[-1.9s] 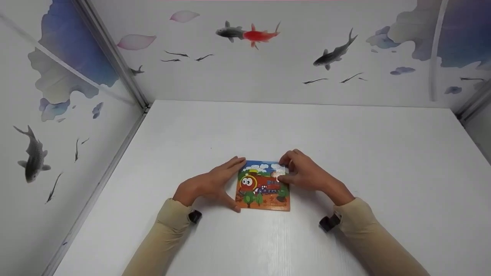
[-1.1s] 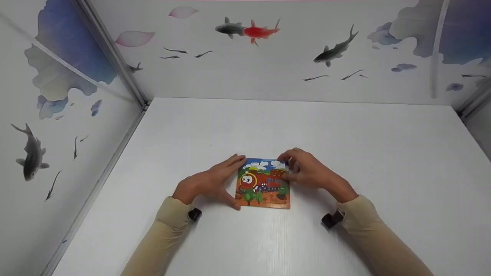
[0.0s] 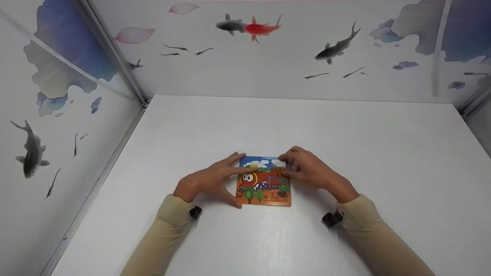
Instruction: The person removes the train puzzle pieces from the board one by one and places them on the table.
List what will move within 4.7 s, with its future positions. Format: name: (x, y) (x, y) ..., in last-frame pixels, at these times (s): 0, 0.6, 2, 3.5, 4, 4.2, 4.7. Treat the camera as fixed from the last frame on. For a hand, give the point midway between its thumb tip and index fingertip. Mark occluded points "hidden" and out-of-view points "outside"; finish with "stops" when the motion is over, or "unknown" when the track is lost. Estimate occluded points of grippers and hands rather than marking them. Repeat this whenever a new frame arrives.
puzzle piece with white cloud and red-brown tab: (279, 166) (279, 166) (280, 166) (285, 160) (303, 158) (307, 159) (309, 163)
right hand: (283, 167) (284, 168) (286, 169) (292, 161) (309, 158) (314, 160) (316, 165)

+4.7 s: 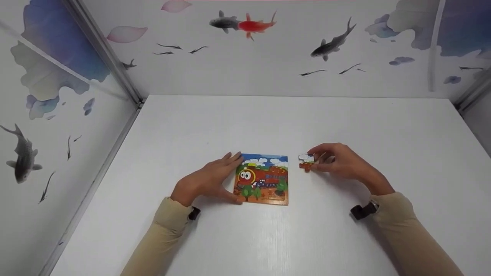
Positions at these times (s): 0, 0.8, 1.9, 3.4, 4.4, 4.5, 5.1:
right hand: (313, 163) (312, 164) (302, 159) (275, 164) stops

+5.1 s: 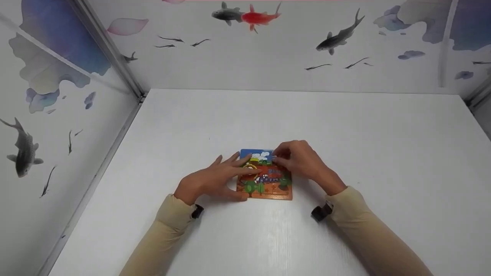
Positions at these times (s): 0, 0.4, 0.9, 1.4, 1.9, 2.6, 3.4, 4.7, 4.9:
puzzle piece with blue sky, cloud and green tab: (264, 157) (264, 157) (263, 159) (266, 159) (273, 158) (285, 153) (315, 152) (333, 161) (333, 161)
right hand: (276, 159) (276, 157) (274, 160) (279, 160) (286, 160) (300, 155) (328, 155) (345, 162) (345, 162)

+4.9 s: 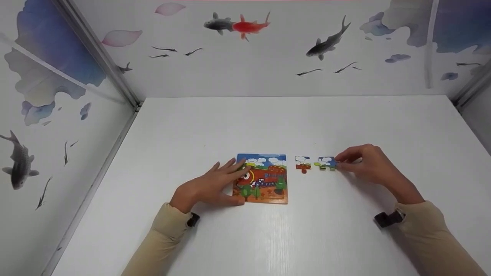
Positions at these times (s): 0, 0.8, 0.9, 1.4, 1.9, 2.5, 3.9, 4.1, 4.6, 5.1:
right hand: (339, 164) (336, 162) (334, 161) (310, 159) (284, 162) (259, 170) (254, 169) (255, 169) (254, 169) (256, 165)

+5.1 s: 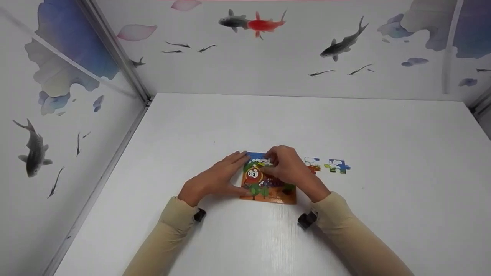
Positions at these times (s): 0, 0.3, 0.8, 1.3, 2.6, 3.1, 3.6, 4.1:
puzzle piece with blue sky and yellow patch: (259, 163) (259, 162) (262, 162) (263, 162) (314, 165) (342, 163) (356, 167) (363, 167)
right hand: (265, 165) (266, 165) (267, 163) (268, 163) (321, 169) (349, 167) (364, 168) (369, 170)

